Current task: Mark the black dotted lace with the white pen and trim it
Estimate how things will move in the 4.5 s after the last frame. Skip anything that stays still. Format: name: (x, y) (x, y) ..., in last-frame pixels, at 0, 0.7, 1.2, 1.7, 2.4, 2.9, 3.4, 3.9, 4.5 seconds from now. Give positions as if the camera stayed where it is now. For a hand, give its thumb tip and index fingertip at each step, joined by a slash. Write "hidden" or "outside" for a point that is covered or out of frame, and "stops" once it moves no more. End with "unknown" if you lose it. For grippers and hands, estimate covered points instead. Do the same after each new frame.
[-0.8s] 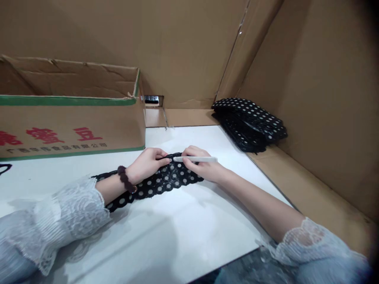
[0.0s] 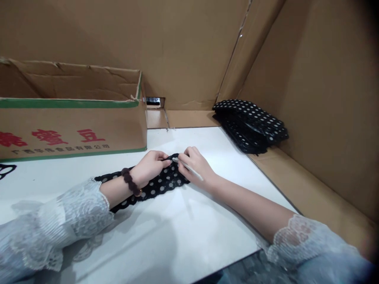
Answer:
black dotted lace strip: (155, 185) (157, 185) (155, 187) (156, 187) (157, 188) (156, 191) (154, 192) (152, 196) (150, 193)
white pen: (189, 168) (198, 160) (199, 161) (192, 168) (197, 159) (198, 161) (197, 167) (191, 180) (198, 165)
left hand: (176, 162)/(172, 165) (175, 161)/(172, 161) (175, 170)/(174, 161) (174, 168)/(169, 159) (176, 170)/(174, 160) (177, 181)/(173, 171) (175, 178)/(169, 179) (175, 176)/(174, 177) (173, 169)/(171, 168)
right hand: (181, 163)/(180, 165) (190, 162)/(190, 167) (189, 164)/(191, 170) (183, 164)/(186, 172) (190, 166)/(189, 171) (190, 170)/(191, 174) (186, 172)/(190, 177) (180, 173)/(181, 177) (185, 166)/(187, 172)

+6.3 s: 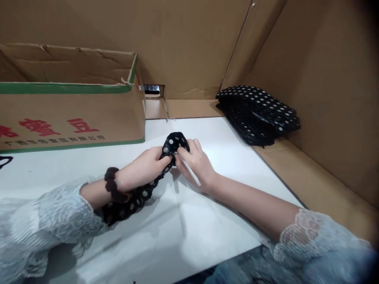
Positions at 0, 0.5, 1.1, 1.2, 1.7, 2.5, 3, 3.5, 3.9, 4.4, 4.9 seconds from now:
black dotted lace strip: (144, 192) (144, 176) (145, 173) (129, 158) (134, 161) (137, 158) (136, 159) (130, 163) (130, 162) (135, 160) (149, 178)
white pen: (188, 169) (201, 148) (195, 152) (195, 149) (195, 144) (193, 143) (194, 145) (197, 142) (197, 141) (202, 155) (205, 154)
left hand: (173, 158)/(169, 166) (157, 162)/(150, 155) (154, 161)/(144, 155) (168, 169)/(157, 163) (172, 166)/(166, 169) (174, 167)/(168, 170) (172, 172)/(164, 173) (174, 156)/(173, 154) (172, 157)/(174, 153) (175, 156)/(176, 155) (178, 153)/(176, 153)
right hand: (178, 156)/(177, 160) (190, 153)/(196, 159) (185, 155)/(187, 156) (185, 154)/(187, 149) (183, 151)/(186, 151) (185, 156)/(186, 153) (187, 151)/(189, 149) (186, 148)/(188, 148) (187, 148)/(187, 149) (184, 154)/(188, 160) (188, 147)/(190, 154)

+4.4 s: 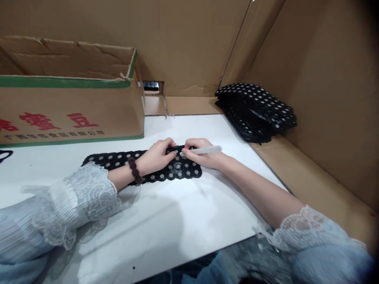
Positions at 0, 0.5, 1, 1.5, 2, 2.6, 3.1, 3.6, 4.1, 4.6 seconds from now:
black dotted lace strip: (136, 155) (150, 173) (154, 173) (151, 175) stops
white pen: (201, 151) (204, 149) (189, 161) (203, 145) (202, 154) (201, 156) (190, 158) (203, 149) (205, 150) (202, 156)
left hand: (175, 151)/(176, 151) (178, 149)/(176, 149) (177, 148)/(176, 150) (179, 150)/(175, 148) (177, 153)/(171, 154) (178, 151)/(172, 155) (178, 149)/(175, 152) (177, 150)/(174, 150) (179, 159)/(172, 158) (179, 157)/(174, 158)
right hand: (185, 150)/(188, 155) (188, 143)/(190, 149) (179, 145)/(179, 147) (188, 144)/(192, 151) (184, 148)/(189, 153) (183, 149)/(186, 153) (180, 143)/(179, 144) (186, 148)/(190, 153) (186, 152)/(191, 155) (183, 152)/(188, 155)

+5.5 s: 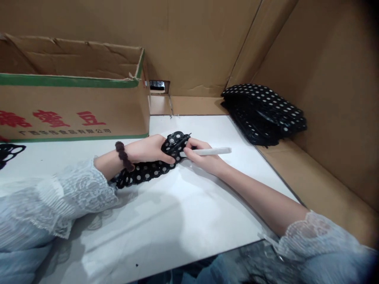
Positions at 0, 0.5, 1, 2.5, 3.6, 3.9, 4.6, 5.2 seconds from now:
black dotted lace strip: (149, 169) (150, 169) (150, 180) (113, 156) (114, 159) (114, 160) (115, 161) (116, 163)
white pen: (205, 152) (205, 154) (192, 165) (198, 178) (200, 164) (200, 168) (202, 162) (192, 176)
left hand: (175, 161)/(170, 158) (175, 154)/(173, 156) (173, 153)/(173, 158) (155, 148)/(158, 143) (164, 152)/(165, 149) (166, 154)/(167, 151) (168, 155)/(166, 155) (167, 156)/(169, 156)
right hand: (186, 149)/(191, 154) (185, 148)/(189, 154) (179, 151)/(180, 155) (176, 174)/(181, 177) (179, 154)/(184, 158) (178, 155)/(184, 161) (180, 150)/(185, 159) (172, 156)/(175, 162)

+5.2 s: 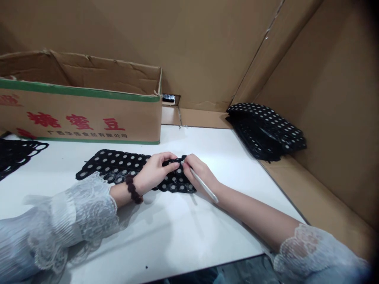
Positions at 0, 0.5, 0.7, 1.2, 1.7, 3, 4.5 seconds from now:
white pen: (202, 183) (211, 170) (211, 172) (211, 174) (201, 181) (208, 181) (210, 182)
left hand: (180, 163)/(181, 163) (177, 159)/(175, 161) (180, 165)/(178, 161) (180, 167)/(179, 169) (179, 166)/(176, 169) (180, 173)/(173, 175) unknown
right hand: (185, 164)/(187, 169) (191, 161)/(194, 167) (191, 163)/(196, 169) (190, 164)/(194, 170) (184, 165)/(186, 169) (187, 171)/(193, 175) (188, 174)/(194, 177)

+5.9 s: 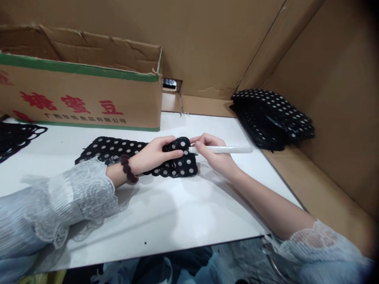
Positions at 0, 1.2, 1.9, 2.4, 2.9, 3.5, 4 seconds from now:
white pen: (220, 150) (204, 171) (221, 158) (221, 158) (221, 159) (202, 170) (221, 153)
right hand: (197, 144)/(201, 152) (189, 147)/(192, 152) (195, 146)/(201, 155) (196, 147)/(204, 155) (197, 147)/(202, 155) (188, 147)/(191, 152) (196, 145)/(201, 155)

